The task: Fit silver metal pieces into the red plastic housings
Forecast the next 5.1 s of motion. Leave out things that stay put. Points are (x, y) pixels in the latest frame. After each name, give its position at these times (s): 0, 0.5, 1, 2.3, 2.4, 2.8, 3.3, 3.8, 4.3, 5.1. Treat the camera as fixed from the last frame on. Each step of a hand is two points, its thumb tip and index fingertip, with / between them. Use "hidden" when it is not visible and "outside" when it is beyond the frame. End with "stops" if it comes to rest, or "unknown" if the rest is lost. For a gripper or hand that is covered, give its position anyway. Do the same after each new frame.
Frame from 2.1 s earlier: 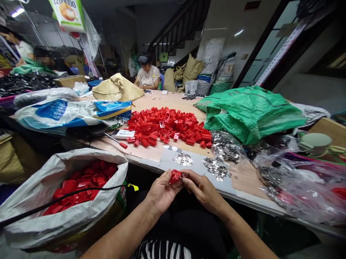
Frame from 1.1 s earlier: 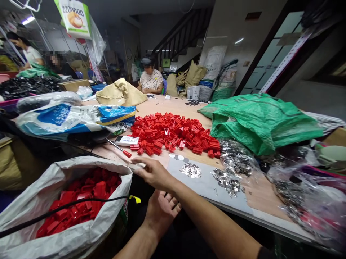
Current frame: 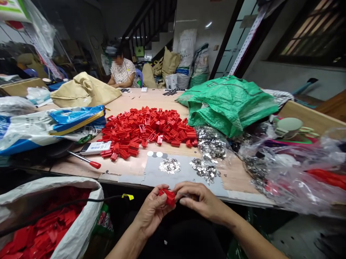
red plastic housing: (168, 196) (172, 199) (169, 197) (168, 196) (168, 195) (173, 205) (174, 209) (162, 193) (160, 192) (163, 195)
small yellow-handled pick tool: (183, 197) (196, 166) (199, 172) (187, 190) (193, 184) (186, 194) (187, 200) (188, 171) (183, 161) (180, 159)
small silver metal piece: hidden hidden (193, 175) (174, 191) (172, 192) hidden hidden hidden hidden hidden
left hand: (166, 193)/(166, 185) (174, 200)/(168, 190) (172, 198)/(166, 189) (172, 199)/(170, 186) (173, 199)/(170, 186) (177, 206)/(179, 195) (181, 215)/(179, 200) (166, 196)/(161, 185) (162, 193)/(160, 182) (165, 196)/(162, 184)
right hand: (181, 195)/(177, 197) (196, 167)/(196, 167) (197, 174)/(193, 172) (179, 190)/(176, 193) (181, 187)/(178, 187) (176, 199)/(178, 195) (182, 208)/(179, 201) (181, 173)/(179, 172) (182, 163)/(180, 162) (179, 163)/(179, 163)

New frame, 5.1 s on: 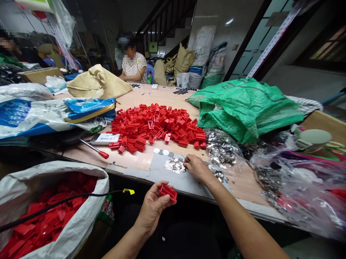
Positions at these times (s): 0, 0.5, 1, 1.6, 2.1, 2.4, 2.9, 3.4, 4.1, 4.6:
red plastic housing: (168, 193) (168, 188) (171, 182) (175, 179) (170, 170) (168, 171) (171, 177) stops
small yellow-handled pick tool: (187, 160) (195, 170) (188, 186) (194, 183) (197, 184) (185, 179) (188, 179) (189, 177) (185, 179) (180, 185)
small silver metal piece: (184, 165) (186, 172) (178, 186) (181, 184) (182, 183) (181, 182) (179, 179) (182, 181) (177, 177) hidden
left hand: (170, 194)/(167, 182) (168, 187)/(166, 174) (171, 183)/(170, 170) (179, 183)/(177, 168) (174, 174)/(176, 162) (170, 174)/(167, 161) (174, 183)/(172, 169) (175, 183)/(172, 168) (175, 185)/(173, 173) (173, 184)/(176, 172)
right hand: (186, 163)/(185, 164) (186, 171)/(187, 174) (179, 187)/(180, 192) (186, 184)/(188, 188) (191, 183)/(189, 185) (184, 181)/(182, 181) (179, 179)/(182, 179) (182, 177)/(183, 178) (182, 181)/(178, 178) (181, 185)/(177, 185)

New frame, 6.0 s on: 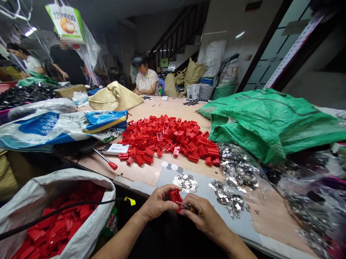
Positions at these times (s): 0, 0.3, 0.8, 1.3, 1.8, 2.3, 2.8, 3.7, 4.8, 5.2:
red plastic housing: (176, 199) (174, 195) (175, 196) (179, 200) (179, 201) (180, 202) (176, 202) (176, 227) hidden hidden
red plastic housing: (159, 153) (159, 153) (159, 153) (159, 153) (159, 153) (159, 153) (159, 153) (159, 153) (159, 153) (151, 159)
small yellow-handled pick tool: (189, 207) (189, 198) (190, 194) (194, 209) (192, 210) (191, 210) (192, 209) (189, 232) (132, 172) (146, 191)
left hand: (180, 209)/(181, 190) (178, 205)/(176, 188) (182, 207)/(179, 191) (183, 209)/(187, 194) (184, 210)/(186, 197) (182, 210)/(186, 197) (185, 211)/(183, 198) (170, 210)/(177, 215) (141, 205)/(153, 204) (144, 200)/(154, 200)
right hand: (182, 209)/(182, 212) (178, 200)/(185, 201) (181, 194)/(184, 195) (194, 208)/(189, 206) (193, 209)/(188, 210) (192, 208)/(187, 210) (193, 209)/(187, 208) (188, 238)/(178, 216) (127, 176)/(124, 171) (149, 169)/(145, 169)

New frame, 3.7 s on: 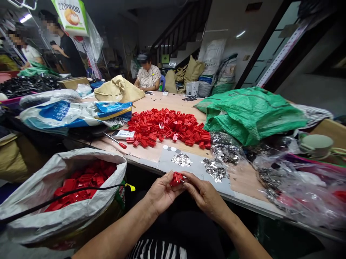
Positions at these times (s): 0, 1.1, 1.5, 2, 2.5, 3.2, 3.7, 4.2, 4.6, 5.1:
red plastic housing: (161, 139) (161, 139) (154, 145) (165, 179) (175, 184) (175, 179) (177, 181) (178, 183) (179, 183) (181, 191)
small yellow-handled pick tool: (185, 181) (142, 149) (154, 161) (173, 180) (209, 163) (206, 163) (192, 178) (192, 180) (197, 179) (194, 183)
small silver metal piece: hidden hidden hidden hidden (204, 163) (198, 164) (185, 177) (184, 179) (184, 179) hidden
left hand: (173, 170)/(177, 173) (149, 173)/(158, 173) (151, 170)/(158, 172) (169, 172)/(170, 171) (181, 179)/(178, 173) (182, 178)/(177, 169) (185, 182)/(183, 171) (186, 184)/(183, 174) (187, 185)/(186, 174) (188, 191)/(190, 180)
right hand: (185, 183)/(178, 173) (138, 152)/(135, 148) (153, 150)/(150, 150) (173, 183)/(169, 184) (209, 164)/(209, 164) (200, 163)/(200, 165) (188, 177)/(184, 177) (187, 178)/(183, 181) (190, 177)/(191, 181) (189, 183)/(190, 185)

